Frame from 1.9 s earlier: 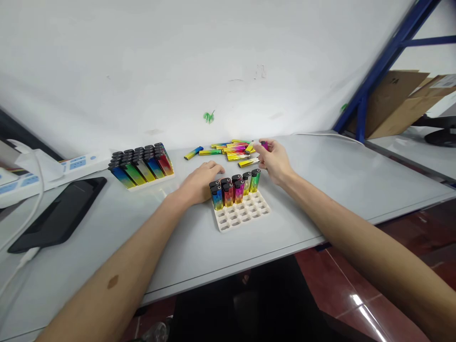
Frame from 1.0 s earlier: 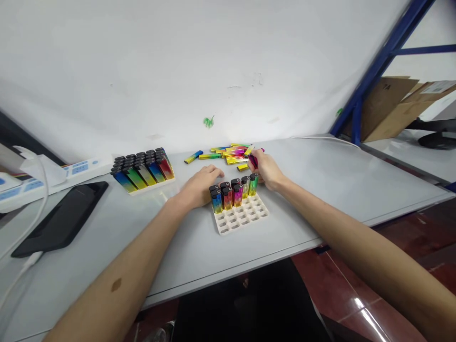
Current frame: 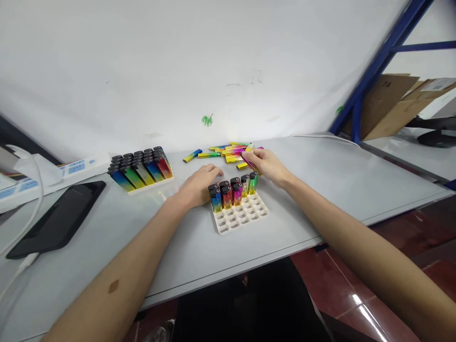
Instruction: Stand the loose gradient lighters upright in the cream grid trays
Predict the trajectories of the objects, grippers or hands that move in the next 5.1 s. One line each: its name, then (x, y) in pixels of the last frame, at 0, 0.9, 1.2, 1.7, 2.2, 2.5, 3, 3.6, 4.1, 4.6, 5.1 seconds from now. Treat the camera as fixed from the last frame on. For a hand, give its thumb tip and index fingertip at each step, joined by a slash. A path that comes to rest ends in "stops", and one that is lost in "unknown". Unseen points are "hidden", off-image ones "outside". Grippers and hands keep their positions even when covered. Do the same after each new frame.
pink-yellow gradient lighter: (251, 161) (247, 193) stops
silver-yellow gradient lighter: (244, 165) (244, 165) (244, 165) (244, 165) (248, 164) (247, 165) (262, 159) (262, 162) (261, 161) (265, 160) (255, 163)
right hand: (242, 151)/(253, 165) (246, 187)/(244, 183) (248, 186)/(244, 181) (256, 161)/(251, 159) (258, 168)/(255, 160) (255, 167)/(257, 164) (258, 143)/(254, 155) (257, 147)/(261, 166) (257, 147)/(259, 165) (261, 151)/(257, 158) (251, 149)/(249, 161)

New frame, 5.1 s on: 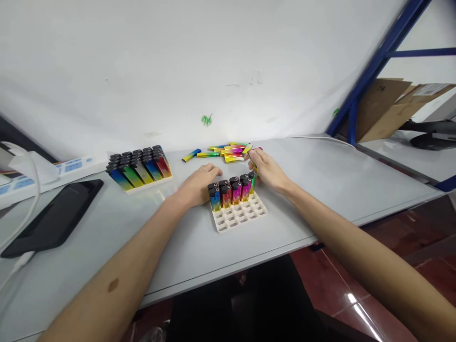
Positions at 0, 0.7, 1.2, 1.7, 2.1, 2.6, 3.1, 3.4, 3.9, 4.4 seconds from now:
silver-yellow gradient lighter: (254, 162) (266, 157) (256, 181) stops
silver-yellow gradient lighter: (247, 149) (247, 149) (247, 149) (247, 149) (247, 149) (247, 150) (258, 162) (273, 180) (285, 178) (272, 170)
left hand: (220, 187)/(223, 179) (220, 188)/(223, 179) (219, 188)/(222, 179) (219, 188)/(223, 179) (220, 186)/(223, 178) (220, 178)/(221, 178) (218, 176)/(222, 177) (215, 174)/(219, 177) (207, 232)/(200, 210) (226, 230)/(202, 188)
right hand: (250, 149)/(248, 161) (263, 144)/(266, 152) (256, 178)/(256, 172) (255, 184)/(255, 176) (254, 163)/(254, 167) (246, 157)/(245, 152) (261, 167)/(258, 165) (275, 182)/(270, 180) (278, 181)/(281, 179) (276, 155)/(270, 169)

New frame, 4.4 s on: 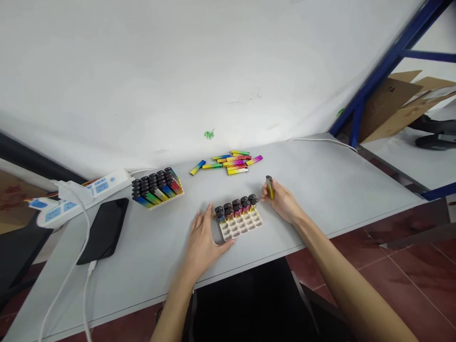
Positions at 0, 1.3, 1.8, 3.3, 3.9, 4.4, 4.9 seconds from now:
silver-yellow gradient lighter: (270, 188) (277, 196) (254, 220) (222, 222) stops
left hand: (231, 238)/(210, 204) (231, 235)/(216, 211) stops
right hand: (273, 179)/(268, 188) (279, 184)/(271, 202) (253, 221)/(253, 214) (235, 166)/(236, 159) (241, 166)/(242, 163) (243, 161)/(243, 161) (242, 157)/(243, 159)

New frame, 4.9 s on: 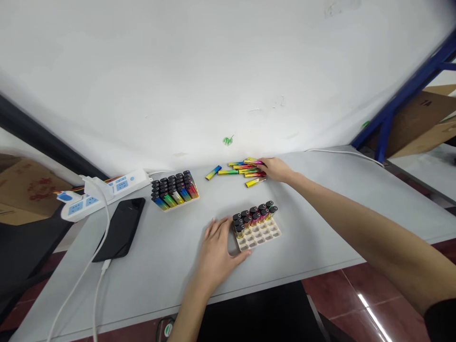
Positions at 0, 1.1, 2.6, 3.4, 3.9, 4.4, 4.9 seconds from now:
pink-yellow gradient lighter: (256, 169) (284, 189) (291, 195) (283, 196) (269, 225) (251, 226) (250, 226)
red-yellow gradient lighter: (254, 175) (287, 184) stops
right hand: (259, 164)/(259, 166) (284, 184)/(281, 185) (291, 182)/(289, 201) (285, 193)/(280, 200) (274, 231)/(272, 219) (259, 231)/(253, 223) (265, 231)/(252, 223)

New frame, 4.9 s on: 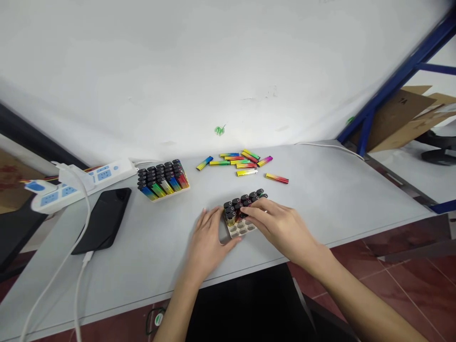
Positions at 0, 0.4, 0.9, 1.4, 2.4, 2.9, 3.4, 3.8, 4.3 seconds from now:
red-yellow gradient lighter: (276, 178) (276, 178) (276, 177) (293, 173) (283, 177) (284, 177) (283, 177) (282, 180) (251, 209)
right hand: (255, 218)/(242, 211) (250, 217)/(243, 210) (284, 183)/(286, 179) (291, 161)/(288, 162) (286, 165)/(283, 183) (289, 167)/(285, 184) (290, 167)/(276, 180) (282, 175)/(281, 178) (256, 215)/(251, 209)

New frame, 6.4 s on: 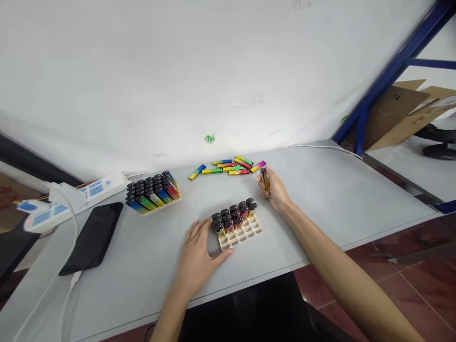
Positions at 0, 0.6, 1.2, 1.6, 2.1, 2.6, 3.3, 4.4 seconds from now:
silver-yellow gradient lighter: (266, 180) (269, 180) (265, 181) (269, 184) (251, 219) stops
red-yellow gradient lighter: (239, 172) (239, 172) (239, 172) (239, 172) (239, 172) (239, 172) (249, 177) (265, 181)
right hand: (266, 166)/(260, 181) (269, 167)/(268, 186) (267, 167)/(258, 181) (271, 180)/(271, 178) (252, 224)/(249, 219) (260, 195)/(255, 194) (253, 182)/(256, 177) (265, 170)/(264, 185)

